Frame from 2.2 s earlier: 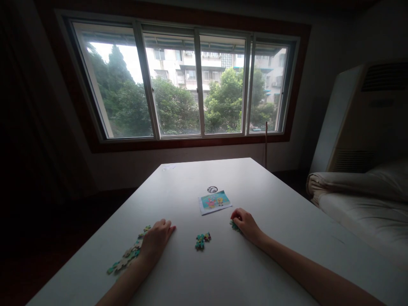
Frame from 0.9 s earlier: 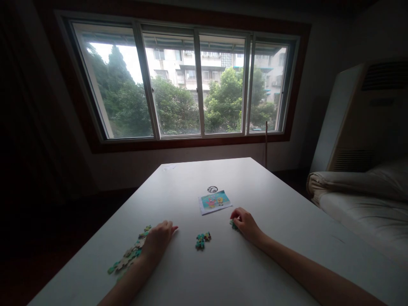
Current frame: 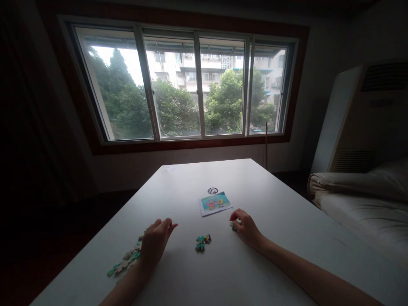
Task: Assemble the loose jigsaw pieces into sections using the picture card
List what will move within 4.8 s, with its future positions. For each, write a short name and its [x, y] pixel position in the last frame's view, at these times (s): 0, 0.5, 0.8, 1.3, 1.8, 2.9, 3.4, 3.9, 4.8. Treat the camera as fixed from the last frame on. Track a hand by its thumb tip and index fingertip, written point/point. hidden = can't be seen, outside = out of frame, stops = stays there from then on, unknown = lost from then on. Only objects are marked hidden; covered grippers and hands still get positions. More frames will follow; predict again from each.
small green jigsaw piece: hidden [185, 257] [200, 280] [206, 266] [212, 254] [213, 257] [212, 260] [211, 255] [211, 259]
left hand: [174, 224]/[169, 229] [197, 234]/[188, 242] [210, 252]/[204, 258] [210, 259]/[209, 267] [212, 263]/[214, 251] [210, 262]/[215, 259] [213, 263]/[207, 266] stops
right hand: [237, 222]/[232, 223] [215, 251]/[215, 251] [203, 291]/[211, 279] [201, 288]/[211, 288] [212, 254]/[217, 261] [215, 255]/[219, 261] [212, 256]/[217, 262] [211, 255]/[218, 262] [211, 260]/[217, 265]

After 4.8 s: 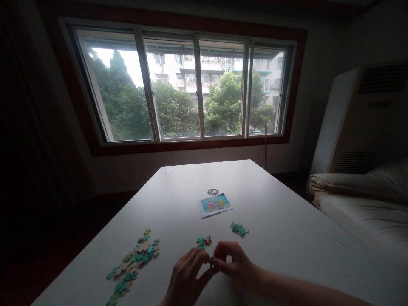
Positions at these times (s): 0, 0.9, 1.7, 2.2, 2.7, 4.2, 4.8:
small green jigsaw piece: [212, 261] [213, 257] [211, 257] [211, 255] [213, 256] [234, 220] hidden
left hand: [213, 264]/[208, 268] [207, 264]/[211, 266] [203, 264]/[209, 263] [205, 261]/[208, 262] [210, 261]/[209, 269] [184, 241]/[189, 232] [171, 235]/[174, 230]
right hand: [212, 262]/[218, 267] [215, 261]/[217, 266] [212, 261]/[214, 267] [212, 257]/[216, 263] [212, 254]/[217, 261] [235, 219]/[236, 222] [238, 221]/[237, 221]

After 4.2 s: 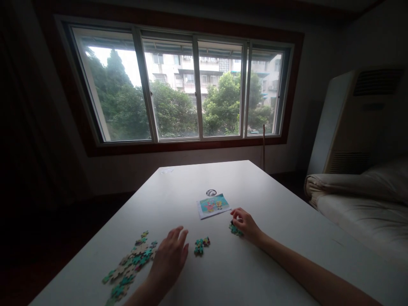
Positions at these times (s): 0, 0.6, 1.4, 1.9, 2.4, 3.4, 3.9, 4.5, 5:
small green and tan jigsaw piece: hidden hidden hidden hidden hidden hidden hidden [201, 285] [206, 276]
left hand: [183, 243]/[188, 234] [170, 237]/[172, 232] [155, 240]/[165, 224] [159, 235]/[165, 226] [159, 231]/[157, 234] [165, 227]/[162, 230] [188, 234]/[183, 236] [212, 260]/[203, 260] [215, 263]/[206, 268]
right hand: [234, 220]/[235, 223] [237, 221]/[236, 222] [229, 227]/[225, 222] [228, 230]/[225, 228] [228, 230]/[225, 228] [228, 229]/[226, 227] [219, 242]/[216, 238] [206, 289]/[214, 282] [204, 284]/[212, 290]

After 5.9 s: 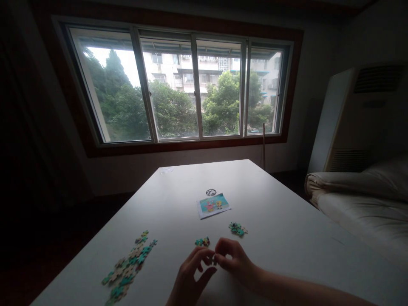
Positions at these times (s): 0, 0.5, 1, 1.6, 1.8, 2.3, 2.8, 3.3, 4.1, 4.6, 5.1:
left hand: [213, 266]/[215, 260] [212, 262]/[210, 267] [212, 267]/[210, 269] [212, 267]/[209, 271] [212, 267]/[207, 271] [212, 265]/[210, 271] [212, 265]/[206, 272] [214, 269]/[214, 261] [212, 265]/[209, 267] [212, 268]/[211, 267] [215, 272]/[215, 260]
right hand: [213, 258]/[219, 262] [212, 260]/[219, 265] [214, 256]/[219, 263] [211, 255]/[217, 262] [210, 257]/[217, 265] [211, 255]/[216, 263] [210, 256]/[217, 265] [210, 260]/[219, 271] [212, 263]/[217, 271] [215, 257]/[219, 264] [212, 263]/[217, 271]

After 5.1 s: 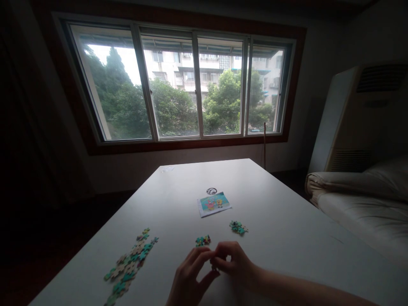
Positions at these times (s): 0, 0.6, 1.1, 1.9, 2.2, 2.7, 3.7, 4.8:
small green and tan jigsaw piece: [214, 265] [213, 260] [214, 262] [212, 260] [213, 259] [213, 259] [210, 257] [202, 242]
left hand: [215, 269]/[216, 257] [213, 264]/[211, 264] [212, 264]/[209, 267] [209, 261]/[205, 269] [210, 261]/[205, 271] [210, 262]/[206, 271] [209, 262]/[209, 261] [199, 252]/[201, 250]
right hand: [213, 261]/[218, 268] [215, 258]/[217, 265] [214, 256]/[217, 263] [213, 258]/[216, 262] [213, 256]/[216, 261] [213, 253]/[218, 260] [212, 257]/[214, 257] [210, 278]/[203, 249]

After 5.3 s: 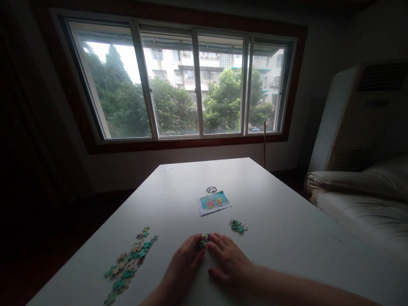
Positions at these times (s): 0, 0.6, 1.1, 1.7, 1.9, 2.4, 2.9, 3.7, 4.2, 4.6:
left hand: [200, 251]/[206, 241] [195, 244]/[193, 226] [181, 236]/[179, 225] [174, 234]/[175, 224] [171, 234]/[177, 225] [167, 237]/[176, 226] [167, 235]/[172, 225] [166, 234]/[169, 231] [167, 232]/[174, 229] [168, 231]/[176, 229]

